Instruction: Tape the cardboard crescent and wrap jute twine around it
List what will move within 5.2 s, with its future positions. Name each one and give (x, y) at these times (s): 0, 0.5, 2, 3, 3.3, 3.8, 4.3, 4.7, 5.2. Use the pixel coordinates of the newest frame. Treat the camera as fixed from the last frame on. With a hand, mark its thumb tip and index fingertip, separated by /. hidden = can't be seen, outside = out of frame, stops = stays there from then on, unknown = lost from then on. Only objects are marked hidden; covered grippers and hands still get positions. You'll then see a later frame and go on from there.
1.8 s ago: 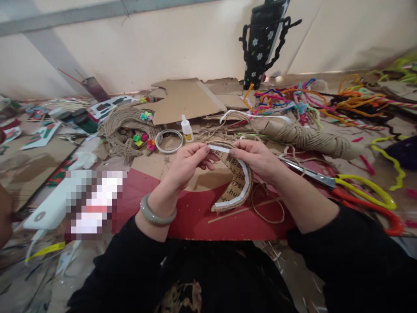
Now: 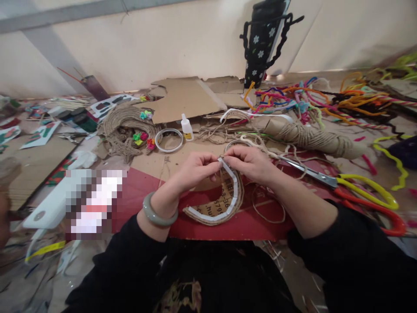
cardboard crescent with white tape and jute twine: (223, 203) (210, 191) (176, 159) (182, 149) (183, 148) (185, 147) stops
left hand: (225, 164)/(220, 170) (215, 155)/(213, 159) (216, 162)/(219, 161) (216, 161)/(217, 163) (218, 161)/(218, 163) stops
right hand: (223, 159)/(223, 165) (223, 158)/(225, 161) (221, 161)/(222, 172) (222, 164)/(221, 173) (222, 164)/(220, 170) stops

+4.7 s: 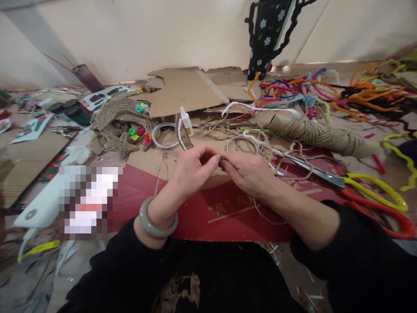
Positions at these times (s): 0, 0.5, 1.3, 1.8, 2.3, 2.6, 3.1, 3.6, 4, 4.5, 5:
cardboard crescent with white tape and jute twine: (186, 143) (186, 142) (187, 142) (187, 142) (188, 142) (187, 142) (187, 142) (187, 142) (187, 142) (186, 142) (193, 125)
left hand: (219, 157)/(219, 160) (217, 155)/(219, 159) (221, 156)/(219, 159) (219, 156)/(218, 160) (221, 157)/(221, 155) (220, 157)/(222, 157) (219, 156)/(223, 157) (220, 157)/(223, 157) (219, 157)/(222, 156) (216, 156)/(221, 157) (188, 126)/(175, 117)
right hand: (221, 161)/(220, 166) (222, 161)/(219, 166) (222, 160)/(220, 166) (221, 161)/(220, 167) (221, 161)/(221, 168) (221, 162)/(221, 169) (221, 161)/(221, 169) (222, 160)/(220, 168) (222, 161)/(221, 169) (222, 161)/(220, 169) (240, 137)/(233, 143)

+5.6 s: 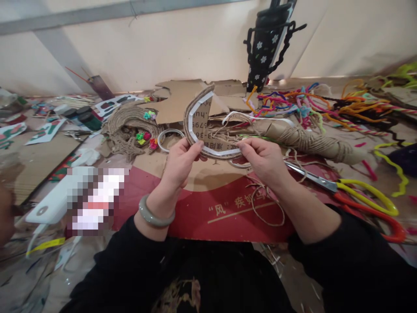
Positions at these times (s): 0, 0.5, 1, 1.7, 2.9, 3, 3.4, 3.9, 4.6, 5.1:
cardboard crescent with white tape and jute twine: (202, 135) (227, 169) (228, 170) (225, 175) (223, 192) (224, 194) (226, 199) (230, 201) (223, 197) (228, 195)
left hand: (205, 141)/(200, 143) (223, 155)/(218, 159) (222, 160)/(219, 161) (219, 156)/(218, 158) (220, 165)/(216, 166) (222, 164)/(218, 167) (225, 163)/(218, 170) (231, 161)/(220, 168) (224, 153)/(216, 149) (225, 158)/(222, 161)
right hand: (235, 144)/(233, 150) (227, 152)/(233, 163) (230, 156)/(238, 167) (225, 164)/(234, 174) (224, 182)/(231, 187) (224, 182)/(231, 187) (223, 160)/(231, 172) (226, 156)/(231, 169) (225, 161)/(221, 153) (222, 166)/(216, 156)

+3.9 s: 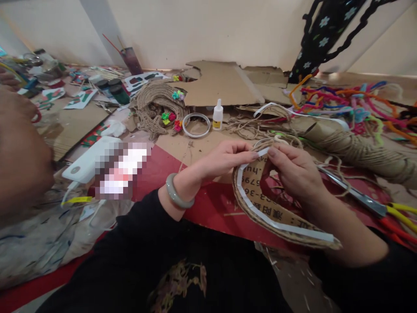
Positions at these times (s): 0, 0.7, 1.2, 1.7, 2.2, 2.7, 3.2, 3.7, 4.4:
cardboard crescent with white tape and jute twine: (258, 199) (250, 193) (258, 192) (255, 192) (265, 195) stops
left hand: (269, 156)/(252, 162) (261, 146)/(250, 140) (262, 152)/(256, 154) (266, 154)/(253, 156) (263, 146)/(254, 151) (259, 153)/(269, 149) (258, 156)/(275, 149) stops
right hand: (265, 149)/(263, 165) (263, 155)/(255, 145) (255, 160)/(249, 148) (252, 161)/(247, 150) (259, 157)/(245, 146) (260, 155)/(243, 149) (263, 151)/(248, 141) stops

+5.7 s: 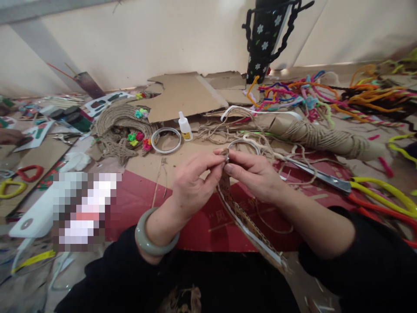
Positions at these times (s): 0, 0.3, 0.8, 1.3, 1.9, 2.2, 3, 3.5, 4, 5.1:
cardboard crescent with white tape and jute twine: (235, 208) (235, 208) (234, 209) (234, 209) (234, 209) (234, 208) (230, 190) (227, 194) stops
left hand: (222, 163)/(228, 163) (222, 163)/(229, 161) (222, 164)/(227, 165) (222, 164)/(225, 167) (222, 163)/(224, 165) (222, 164)/(225, 166) (228, 165)/(229, 163) (229, 163)/(227, 165) (226, 168)/(225, 167) (225, 170)/(220, 175)
right hand: (222, 167)/(208, 154) (222, 167)/(206, 155) (221, 170)/(207, 159) (221, 170)/(206, 158) (222, 169)/(207, 156) (222, 169)/(207, 158) (230, 159)/(219, 162) (229, 160)/(225, 168) (228, 161)/(223, 167) (229, 164)/(227, 173)

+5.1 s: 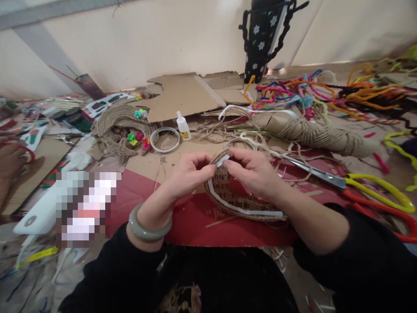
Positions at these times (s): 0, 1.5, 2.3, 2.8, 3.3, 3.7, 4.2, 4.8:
cardboard crescent with white tape and jute twine: (225, 191) (231, 189) (235, 186) (229, 180) (234, 174) (232, 174) (233, 161) (232, 161)
left hand: (221, 167)/(216, 172) (223, 165)/(223, 166) (223, 167)/(222, 167) (219, 159)/(218, 158) (223, 163)/(220, 164) (226, 163)/(218, 167) stops
right hand: (224, 162)/(223, 170) (226, 157)/(226, 161) (223, 166)/(223, 168) (220, 164)/(222, 166) (220, 168)/(221, 169) (218, 167)/(222, 170) (226, 152)/(227, 161) (220, 161)/(219, 171)

